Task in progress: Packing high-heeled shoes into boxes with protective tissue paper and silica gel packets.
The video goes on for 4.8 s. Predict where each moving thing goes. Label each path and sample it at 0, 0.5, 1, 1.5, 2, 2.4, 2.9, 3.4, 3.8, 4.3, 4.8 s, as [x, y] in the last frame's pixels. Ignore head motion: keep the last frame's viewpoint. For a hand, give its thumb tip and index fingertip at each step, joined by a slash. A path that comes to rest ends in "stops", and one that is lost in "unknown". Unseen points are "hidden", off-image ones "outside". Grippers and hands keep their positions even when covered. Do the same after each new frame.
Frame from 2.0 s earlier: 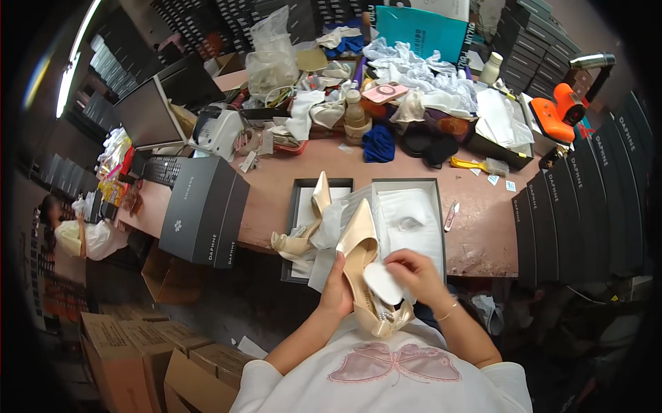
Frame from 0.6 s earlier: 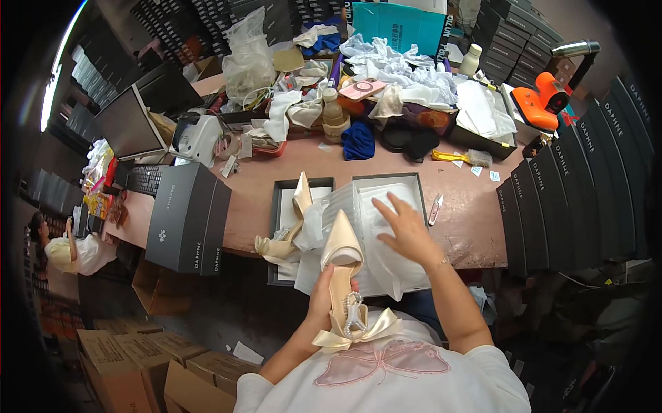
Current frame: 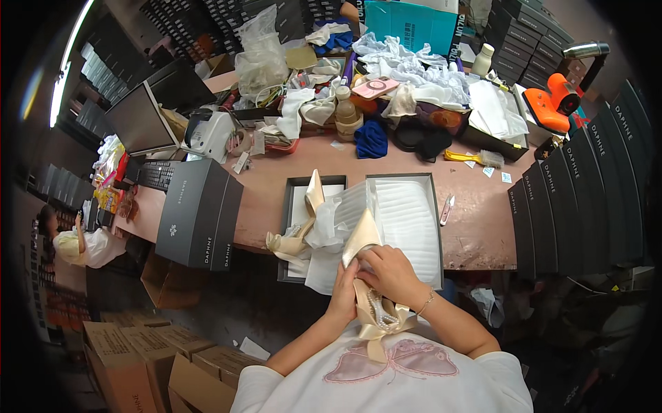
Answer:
cream high-heeled shoe with bow: [370, 279] [371, 279] [375, 278] [386, 277] [388, 247] [396, 247] [398, 247] [397, 248] [395, 249] [397, 250] [424, 229]
cream high-heeled shoe with bow: [303, 222] [303, 222] [303, 222] [303, 222] [303, 222] [301, 224] [317, 228] [284, 239] [302, 234] [335, 236] [276, 182]
white toe insert: [365, 253] [367, 262] [375, 266] [382, 248] [388, 228] [398, 229] [399, 226] [398, 227] [397, 228] [399, 228] [420, 207]
white tissue shoe bag: [326, 223] [326, 223] [326, 223] [326, 223] [326, 223] [326, 223] [339, 217] [303, 196] [276, 204] [268, 215] [244, 219]
left hand: [354, 260]/[356, 253] [360, 268]/[359, 256] [367, 271]/[363, 256] [376, 267]/[382, 258] [372, 234]/[388, 223] [273, 242]/[270, 232] [316, 237]/[316, 233] [277, 247]/[285, 233] [290, 238]/[301, 230] [297, 232]/[300, 217] [286, 209]/[287, 199]
right hand: [362, 274]/[365, 262] [379, 283]/[377, 273] [376, 278]/[384, 262] [391, 258]/[398, 217] [394, 263]/[385, 243] [398, 263]/[394, 246] [400, 261]/[393, 244] [400, 257]/[392, 243] [400, 257]/[388, 245] [400, 258]/[390, 244] [410, 254]/[406, 226]

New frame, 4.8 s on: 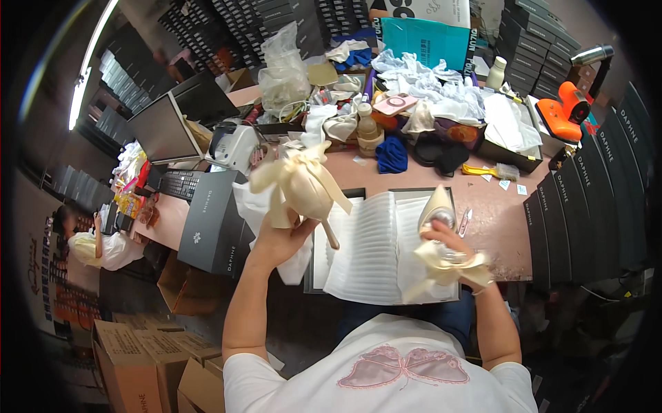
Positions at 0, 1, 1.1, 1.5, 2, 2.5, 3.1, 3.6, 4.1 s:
cream high-heeled shoe with bow: [443, 240] [424, 280] [424, 279] [428, 271] [478, 260] [515, 244] [497, 258] [498, 255] [518, 269]
cream high-heeled shoe with bow: [302, 194] [390, 278] [390, 277] [394, 271] [450, 249] [503, 202] stops
white tissue shoe bag: [271, 229] [341, 320] [341, 320] [342, 325] [379, 313] [453, 272] [453, 272] [419, 254] [413, 249]
left hand: [311, 221]/[312, 211] [384, 262]/[386, 283] [385, 262]/[387, 283] [392, 272]/[390, 290] [449, 258]/[436, 272] [488, 229]/[484, 216] [487, 277]/[507, 264] [392, 236]/[395, 225] [455, 228]/[445, 221]
right hand: [429, 264]/[426, 237] [429, 261]/[407, 273] [428, 262]/[406, 274] [431, 276]/[411, 285] [479, 272]/[461, 270] [510, 267]/[510, 269] [522, 290]/[510, 266] [522, 278]/[511, 266] [535, 303]/[524, 286]

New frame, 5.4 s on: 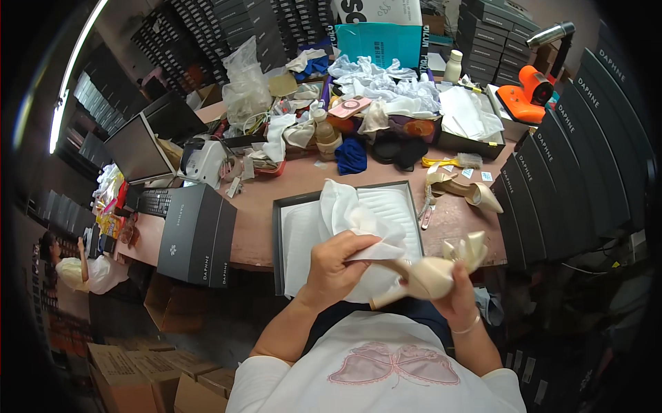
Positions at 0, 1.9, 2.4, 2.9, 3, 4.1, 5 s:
cream high-heeled shoe with bow: [414, 271] [463, 254] [411, 252] [452, 231] [472, 218] [382, 244] [368, 230]
white tissue shoe bag: [355, 222] [461, 255] [413, 257] [444, 237] [467, 221] [382, 249] [368, 230]
white tissue shoe bag: hidden hidden hidden [397, 220] [387, 222] [292, 298] [322, 291]
left hand: [366, 255]/[375, 243] [408, 312]/[393, 267] [437, 281]/[438, 271] [382, 246]/[387, 237] [367, 208]/[368, 203] [319, 282]/[316, 274] [314, 269]/[326, 262]
right hand: [462, 261]/[421, 260] [483, 255]/[467, 239] [431, 270]/[417, 253] [460, 242]/[452, 226] [481, 235]/[472, 215] [378, 252]/[380, 241] [359, 281]/[351, 245]

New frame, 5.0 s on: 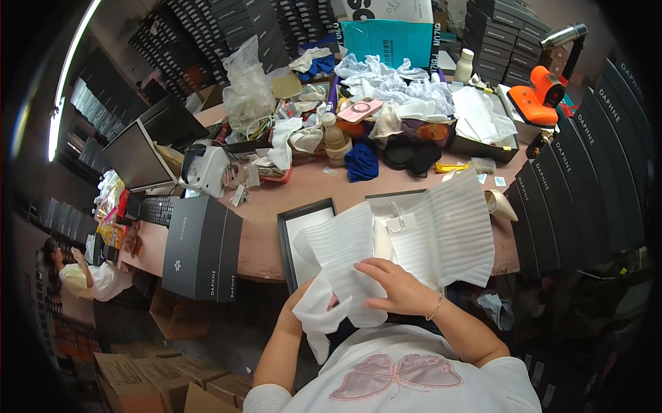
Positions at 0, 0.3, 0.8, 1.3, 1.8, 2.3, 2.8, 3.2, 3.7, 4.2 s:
cream high-heeled shoe with bow: [499, 203] [499, 203] [499, 203] [499, 203] [490, 201] [511, 230] [498, 206] [498, 206] [507, 234] [530, 251]
white tissue shoe bag: [333, 305] [386, 300] [373, 266] [418, 231] [399, 241] [394, 240] [390, 240] [400, 242] [376, 239] [377, 226]
ribbed white foam sheet: [409, 237] [409, 237] [409, 237] [409, 237] [409, 237] [409, 237] [409, 237] [447, 224] [444, 238] [444, 238]
left hand: [326, 286]/[338, 277] [407, 260]/[411, 248] [365, 219]/[364, 214] [388, 283]/[374, 228] [381, 271]/[364, 238] [374, 301]/[381, 270] [372, 272]/[374, 262] [381, 269]/[384, 257] [350, 258]/[351, 242] [383, 218]/[383, 210]
right hand: [373, 298]/[365, 262] [418, 271]/[417, 241] [410, 256]/[399, 241] [438, 220]/[427, 212] [488, 211]/[497, 191] [522, 223]/[524, 213] [501, 229]/[501, 211] [456, 243]/[459, 225] [500, 245]/[510, 236] [558, 287]/[529, 263]

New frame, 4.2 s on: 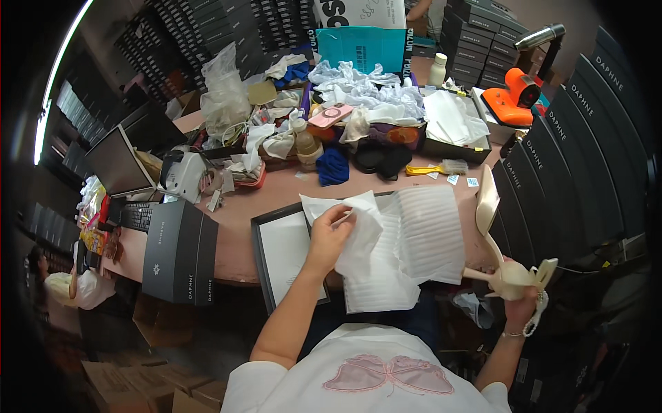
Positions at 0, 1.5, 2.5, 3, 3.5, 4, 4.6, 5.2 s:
cream high-heeled shoe with bow: [500, 248] [359, 270] [333, 282] [324, 285] [368, 240] [356, 226] hidden hidden
white tissue shoe bag: [346, 227] [355, 258] [340, 274] [324, 287] [370, 244] [356, 226] hidden hidden
ribbed white foam sheet: [403, 243] [403, 243] [403, 243] [403, 243] [403, 243] [373, 251] hidden hidden
gray DAPHNE shoebox lid: [289, 258] [289, 258] [289, 258] [289, 258] [289, 258] [289, 257] [357, 225] [371, 248]
left hand: [351, 219]/[352, 211] [341, 288]/[338, 275] [282, 311]/[300, 286] [290, 295]/[283, 259] [386, 250]/[371, 240] [330, 279]/[316, 266] [324, 281]/[336, 274] [339, 265]/[338, 258]
right hand: [532, 283]/[502, 261] [358, 287]/[350, 273] [369, 250]/[355, 236] [386, 297]/[374, 274] [392, 283]/[397, 266] [386, 291]/[379, 277] [400, 246]/[397, 229] [395, 240]/[396, 243]

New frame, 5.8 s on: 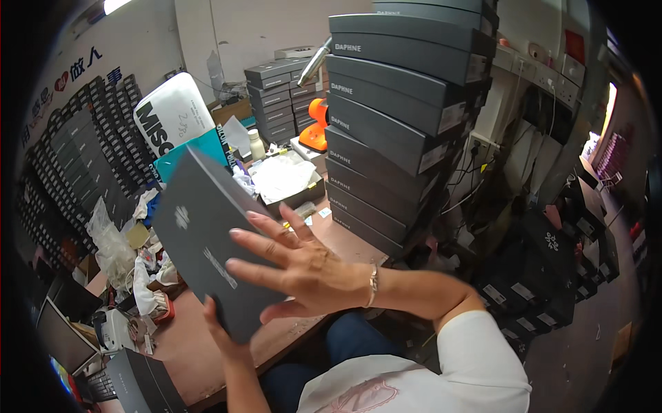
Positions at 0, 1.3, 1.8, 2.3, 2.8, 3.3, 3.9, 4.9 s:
dark gray shoebox base: [154, 384] [167, 401] [171, 398] [251, 335] [281, 318] [273, 319] [264, 315] [264, 315]
gray DAPHNE shoebox lid: [127, 385] [144, 405] [159, 394] [243, 330] [270, 310] [267, 312] [220, 348] [221, 353]
left hand: [205, 302]/[219, 278] outside [191, 408]/[198, 412] [255, 385]/[252, 386] [257, 342]/[260, 343] [250, 346]/[254, 343] [219, 360]/[191, 344] [281, 343]/[264, 333]
right hand: [263, 300]/[238, 263] [279, 344]/[254, 329] [301, 360]/[282, 349] [284, 318]/[284, 309] [313, 299]/[316, 307] [304, 296]/[308, 304] [277, 311]/[272, 295] [275, 299]/[270, 289]

